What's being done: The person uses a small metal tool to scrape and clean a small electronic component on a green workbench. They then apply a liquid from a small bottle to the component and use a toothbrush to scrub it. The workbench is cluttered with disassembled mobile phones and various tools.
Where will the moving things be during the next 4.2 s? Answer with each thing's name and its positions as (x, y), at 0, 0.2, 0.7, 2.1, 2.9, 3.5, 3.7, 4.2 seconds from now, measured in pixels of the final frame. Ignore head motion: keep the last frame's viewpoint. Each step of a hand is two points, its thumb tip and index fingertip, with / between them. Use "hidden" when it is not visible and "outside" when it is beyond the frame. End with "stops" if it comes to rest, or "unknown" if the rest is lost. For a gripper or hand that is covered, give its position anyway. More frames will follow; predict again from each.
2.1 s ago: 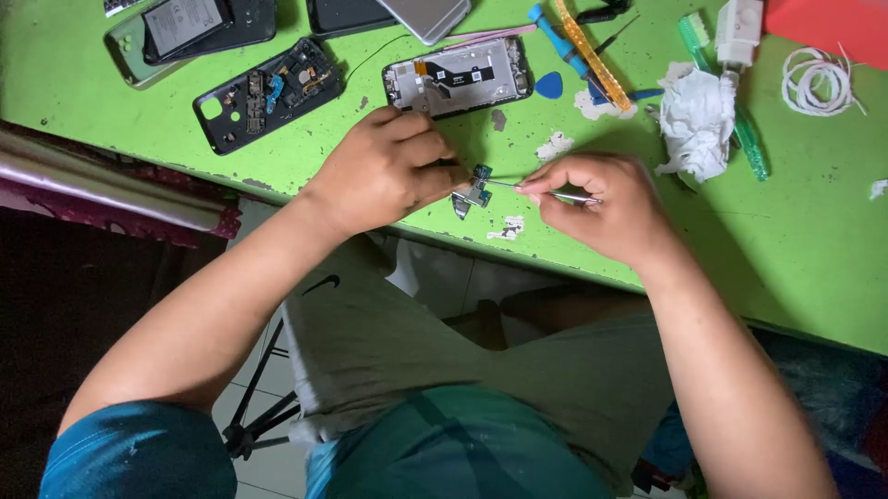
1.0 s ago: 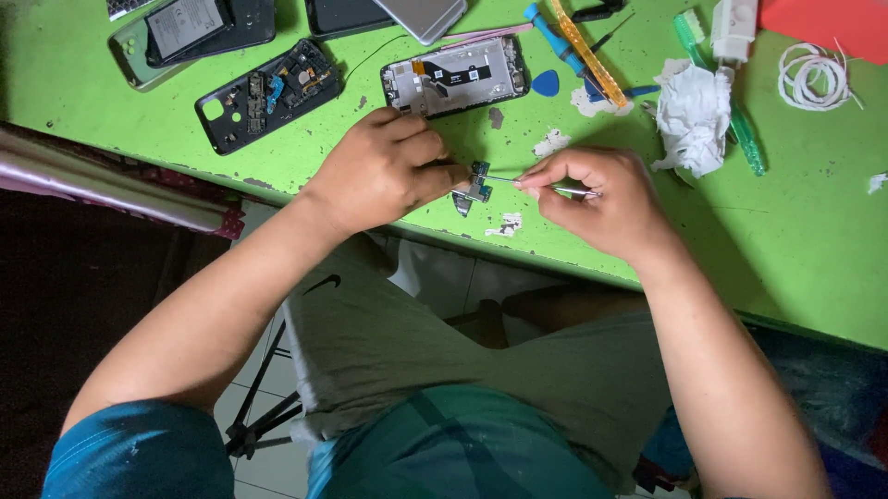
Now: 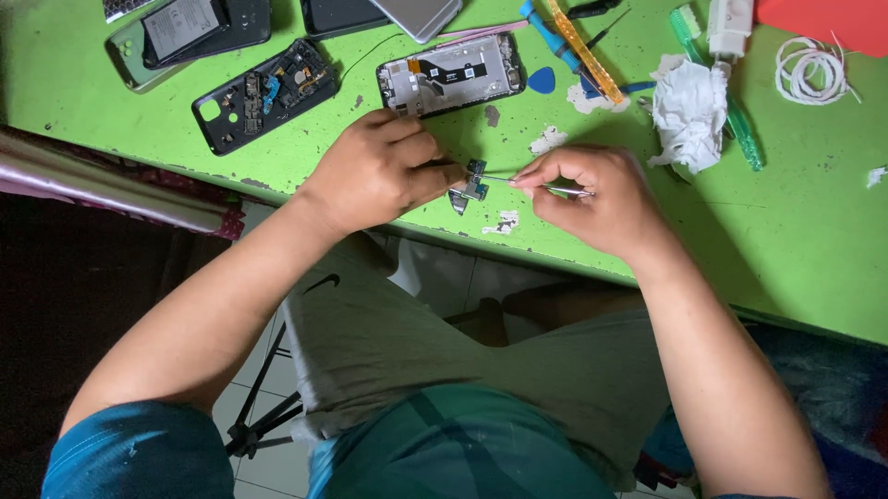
right hand: (532, 192)/(528, 191) (533, 192)/(527, 193) (531, 194)/(526, 192) (531, 195)/(524, 194) (537, 189)/(529, 171) (520, 180)/(537, 174) (514, 181)/(521, 176) (504, 178)/(518, 181)

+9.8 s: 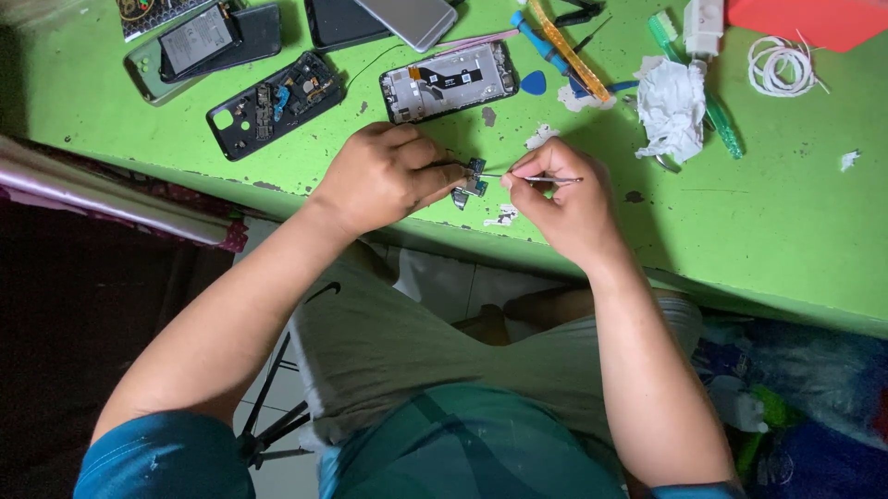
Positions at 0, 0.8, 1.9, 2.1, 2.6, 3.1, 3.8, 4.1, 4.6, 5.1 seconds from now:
left hand: (459, 173)/(452, 174) (460, 165)/(447, 172) (466, 157)/(446, 169) (462, 158)/(452, 164) (464, 158)/(454, 164) (466, 155)/(458, 162) (464, 156)/(459, 163) stops

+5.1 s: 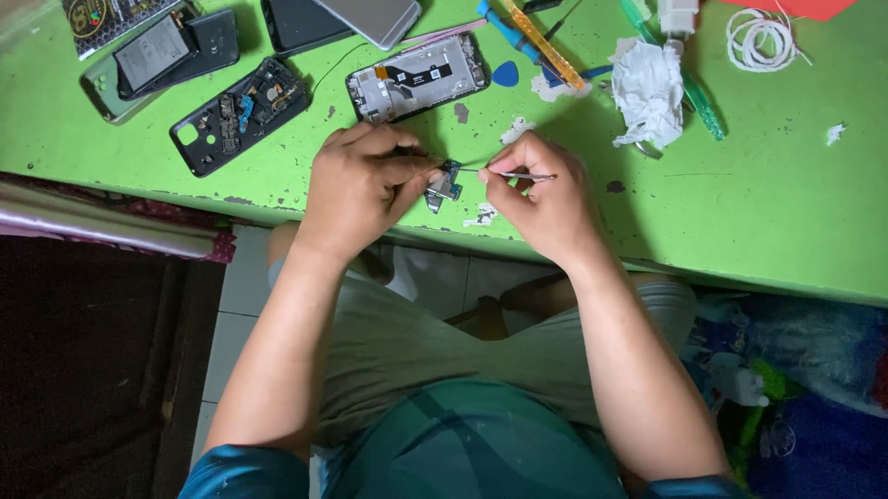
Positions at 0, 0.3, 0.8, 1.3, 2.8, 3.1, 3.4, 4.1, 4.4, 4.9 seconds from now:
small phone circuit board: (441, 184) (441, 185) (438, 189) (440, 176) (440, 156) stops
thin metal scraping tool: (506, 173) (505, 176) (513, 174) (485, 174) (501, 211) stops
right hand: (488, 175)/(497, 171) (487, 176)/(495, 174) (491, 174)/(503, 169) (467, 178)/(456, 171) (497, 210)/(493, 209) (497, 210)/(495, 210) (493, 208)/(493, 213) stops

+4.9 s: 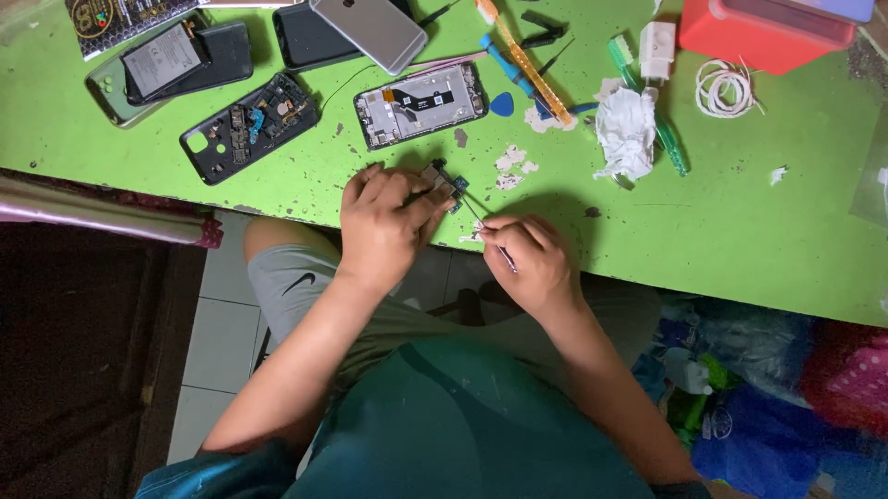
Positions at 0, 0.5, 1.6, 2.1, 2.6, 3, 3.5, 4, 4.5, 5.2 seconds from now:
thin metal scraping tool: (490, 234) (490, 232) (489, 231) (490, 234) (492, 231) (493, 231) (492, 231) (483, 174) (553, 203) (502, 205)
left hand: (445, 191)/(442, 195) (446, 193)/(445, 192) (444, 193)/(445, 195) (443, 192)/(444, 195) (447, 190)/(444, 194) (451, 186)/(444, 188) (457, 190)/(447, 189) (409, 202)/(406, 208) (382, 157)/(378, 161) (450, 202)/(438, 201)
right hand: (489, 228)/(488, 238) (489, 226)/(487, 237) (491, 226)/(490, 236) (490, 226)/(494, 241) (492, 225)/(496, 240) (492, 227)/(493, 236) (492, 229)/(490, 233) (456, 211)/(463, 192) (544, 215)/(522, 197) (474, 212)/(468, 186)

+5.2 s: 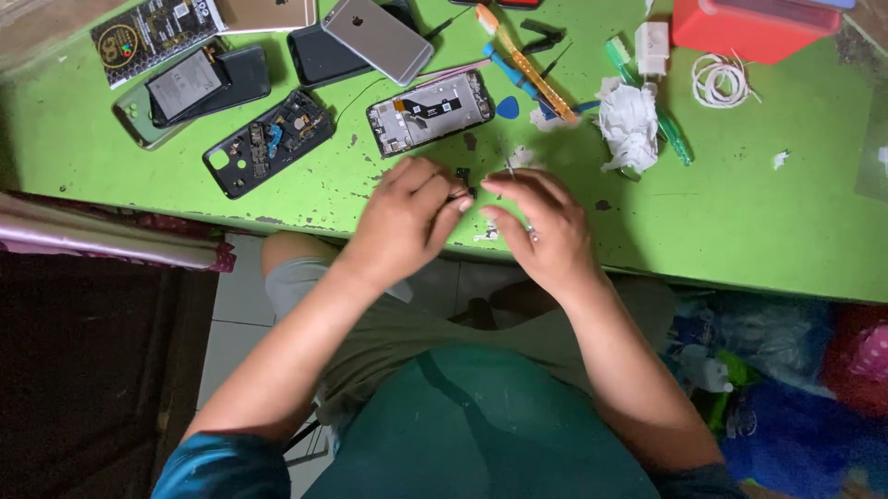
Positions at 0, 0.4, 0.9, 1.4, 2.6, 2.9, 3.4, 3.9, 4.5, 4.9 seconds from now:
thin metal scraping tool: (520, 198) (499, 194) (496, 186) (519, 201) (513, 162) stops
left hand: (470, 198)/(458, 199) (457, 220)/(454, 239) (458, 198)/(458, 211) (452, 187)/(442, 200) (444, 177)/(442, 180) (448, 168)/(445, 174) (449, 165)/(443, 173) stops
right hand: (493, 206)/(486, 181) (476, 208)/(464, 189) (479, 198)/(471, 196) (485, 183)/(477, 176) (492, 171)/(487, 166) stops

